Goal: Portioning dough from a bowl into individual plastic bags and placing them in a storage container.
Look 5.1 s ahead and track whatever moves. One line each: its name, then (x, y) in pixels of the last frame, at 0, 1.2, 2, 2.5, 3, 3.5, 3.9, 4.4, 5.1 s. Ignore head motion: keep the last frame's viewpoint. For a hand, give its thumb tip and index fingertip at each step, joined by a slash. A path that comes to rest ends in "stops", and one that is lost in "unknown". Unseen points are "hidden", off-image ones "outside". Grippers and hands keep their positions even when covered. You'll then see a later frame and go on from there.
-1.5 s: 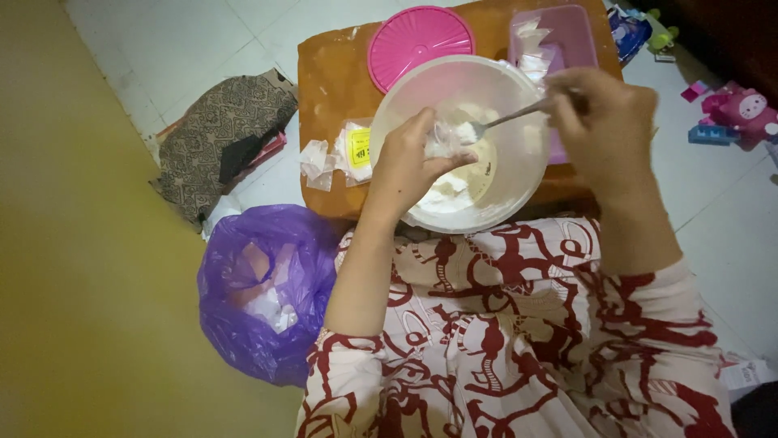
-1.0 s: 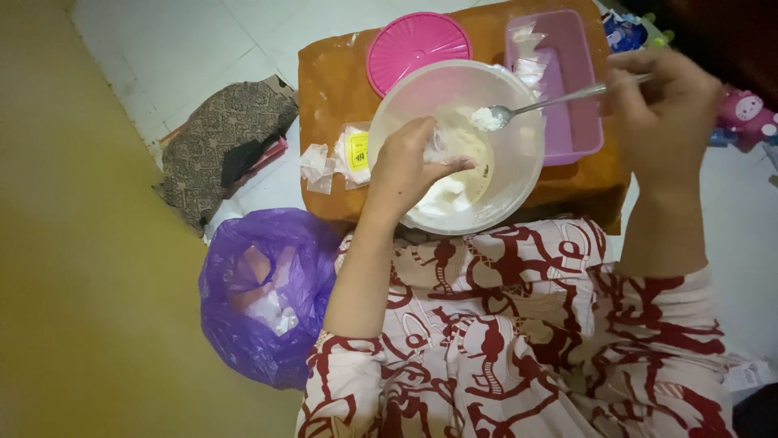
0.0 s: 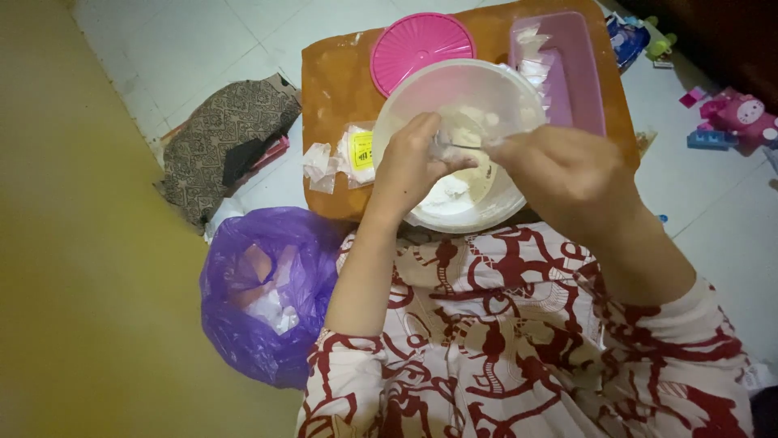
metal spoon: (468, 147) (458, 158) (470, 141) (550, 102) (525, 119) (483, 133) (497, 125) (445, 174) (540, 124)
small clear plastic bag: (447, 146) (427, 127) (432, 132) (448, 137) (450, 140) (441, 137) (421, 124) (423, 132) (436, 136)
left hand: (476, 167)/(445, 134) (463, 140)/(425, 120) (467, 141)/(436, 126) (469, 157)/(448, 124) (472, 162)/(450, 126) (470, 150)/(438, 128) (454, 130)/(434, 118) (456, 139)/(429, 121) (468, 149)/(438, 129)
right hand: (505, 148)/(496, 146) (476, 152)/(471, 150) (486, 133)/(480, 129) (618, 72)/(605, 63) (580, 94)/(570, 77) (522, 150)/(524, 154) (526, 124)/(510, 111) (456, 171)/(460, 165) (590, 121)/(581, 94)

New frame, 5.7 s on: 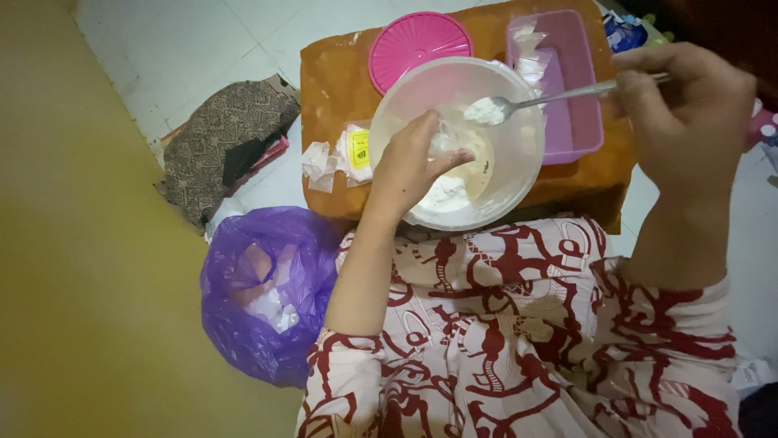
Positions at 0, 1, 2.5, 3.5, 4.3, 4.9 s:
metal spoon: (562, 96) (536, 107) (548, 117) (551, 103) (469, 137) (469, 143)
small clear plastic bag: (445, 137) (433, 130) (436, 132) (443, 137) (438, 130) (420, 118)
left hand: (470, 158)/(440, 137) (454, 134)/(435, 122) (466, 147)/(432, 127) (472, 157)/(442, 132) (465, 143)/(435, 121) (458, 125)/(427, 122)
right hand: (631, 70)/(624, 58) (606, 115)/(593, 126) (602, 111)/(593, 90) (616, 85)/(606, 62) (504, 164)/(502, 155) (488, 138)/(486, 142)

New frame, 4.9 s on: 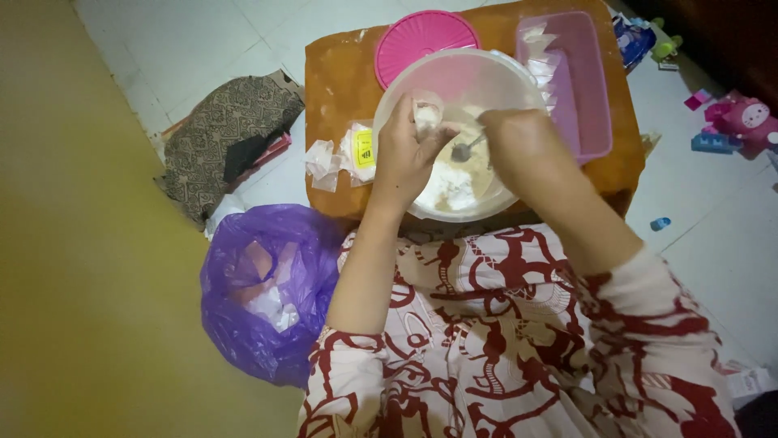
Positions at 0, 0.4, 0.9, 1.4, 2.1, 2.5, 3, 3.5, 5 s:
metal spoon: (475, 141) (444, 162) (532, 111) (559, 99) (545, 106) (472, 148) (477, 174) stops
small clear plastic bag: (427, 116) (430, 117) (440, 123) (448, 131) (441, 119) (432, 101) (430, 93) (450, 86) (455, 123)
left hand: (465, 123)/(433, 120) (466, 129)/(432, 124) (476, 137)/(443, 119) (476, 151)/(448, 128) (472, 128)/(438, 120) (467, 108)/(433, 94) (459, 105)/(429, 89) (447, 124)/(434, 78) (441, 108)/(440, 111)
right hand: (494, 137)/(492, 140) (453, 153)/(458, 149) (582, 94)/(569, 80) (628, 80)/(616, 57) (610, 117)/(596, 120) (492, 126)/(493, 125) (478, 118)/(465, 110) (474, 89)/(478, 91) (473, 105)/(473, 98)

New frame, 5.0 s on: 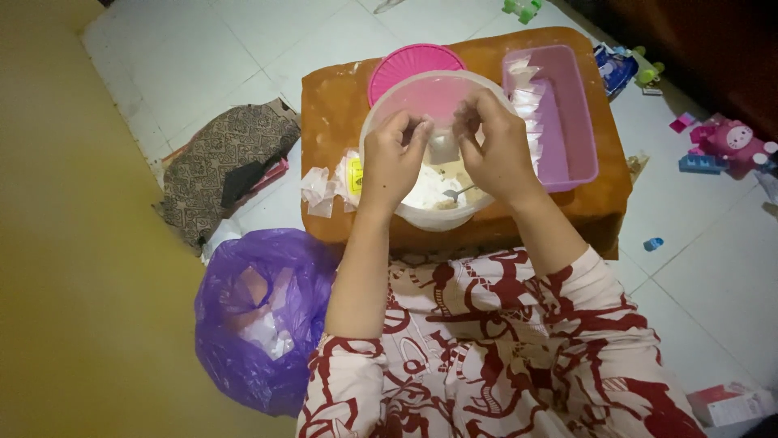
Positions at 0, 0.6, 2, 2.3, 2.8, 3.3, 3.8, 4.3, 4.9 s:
small clear plastic bag: (441, 139) (444, 140) (439, 143) (437, 141) (543, 73) (537, 165) (529, 153) (524, 162) (524, 162)
left hand: (428, 125)/(427, 128) (435, 132)/(434, 118) (427, 136)/(412, 120) (436, 145)/(427, 131) (426, 116)/(405, 110) (421, 115)/(404, 109) (422, 115)/(404, 108) (425, 120)/(410, 108) (363, 106)/(345, 97)
right hand: (457, 122)/(456, 116) (453, 127)/(456, 120) (467, 128)/(451, 112) (452, 140)/(442, 139) (580, 80)/(572, 70) (537, 173)/(541, 174) (526, 154)/(534, 146) (570, 126)/(581, 96) (424, 154)/(431, 147)

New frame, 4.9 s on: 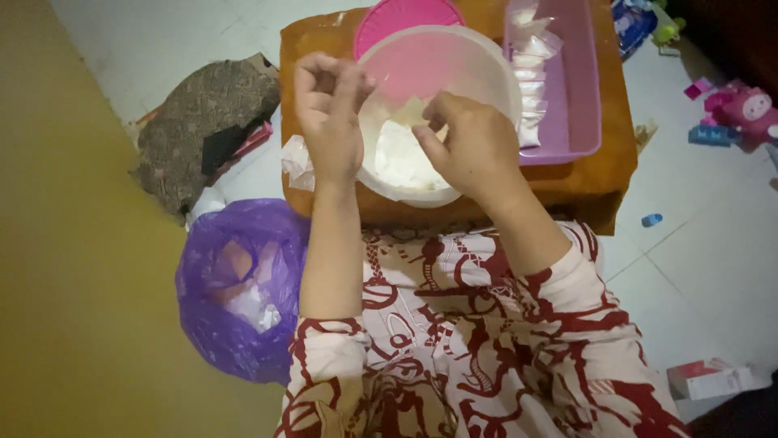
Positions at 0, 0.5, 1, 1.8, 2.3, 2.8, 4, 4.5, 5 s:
small clear plastic bag: hidden (293, 160) (283, 130) (395, 77) (421, 103) (423, 102) (428, 113) stops
left hand: (356, 74)/(335, 64) (283, 157)/(269, 150) (271, 132)/(273, 134) (408, 95)/(372, 42) (420, 107)/(419, 88) (415, 106)/(407, 96) (419, 120)/(415, 113) stops
right hand: (423, 130)/(432, 121) (422, 133)/(426, 122) (427, 133)/(430, 120) (443, 106)/(441, 108) (436, 115)/(439, 117) (437, 118)/(441, 99) (432, 134)/(435, 102) (441, 114)/(445, 91) (436, 118)/(444, 92)

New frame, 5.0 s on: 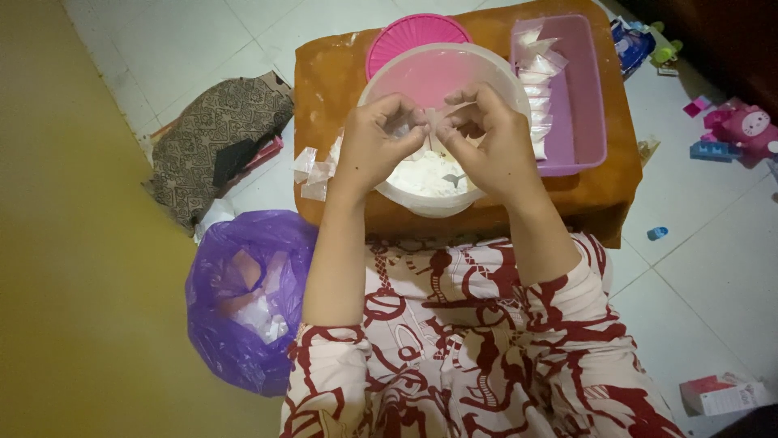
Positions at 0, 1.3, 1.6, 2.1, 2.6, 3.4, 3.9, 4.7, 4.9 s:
small clear plastic bag: (435, 124) (440, 129) (441, 124) (443, 124) (441, 124) (423, 107) (425, 113) (430, 116) (432, 119)
left hand: (422, 131)/(422, 124) (439, 139)/(434, 132) (428, 134)/(426, 135) (434, 131)/(431, 133) (437, 136)/(427, 143) (421, 117)/(417, 127) (422, 119)/(418, 122) (416, 121)/(414, 124) (419, 132)/(411, 134)
right hand: (440, 127)/(448, 102) (446, 135)/(449, 104) (447, 138)/(457, 115) (446, 137)/(456, 120) (454, 122)/(453, 122) (443, 138)/(432, 150) (450, 132)/(430, 134) (455, 120)/(438, 125) (455, 119)/(448, 126)

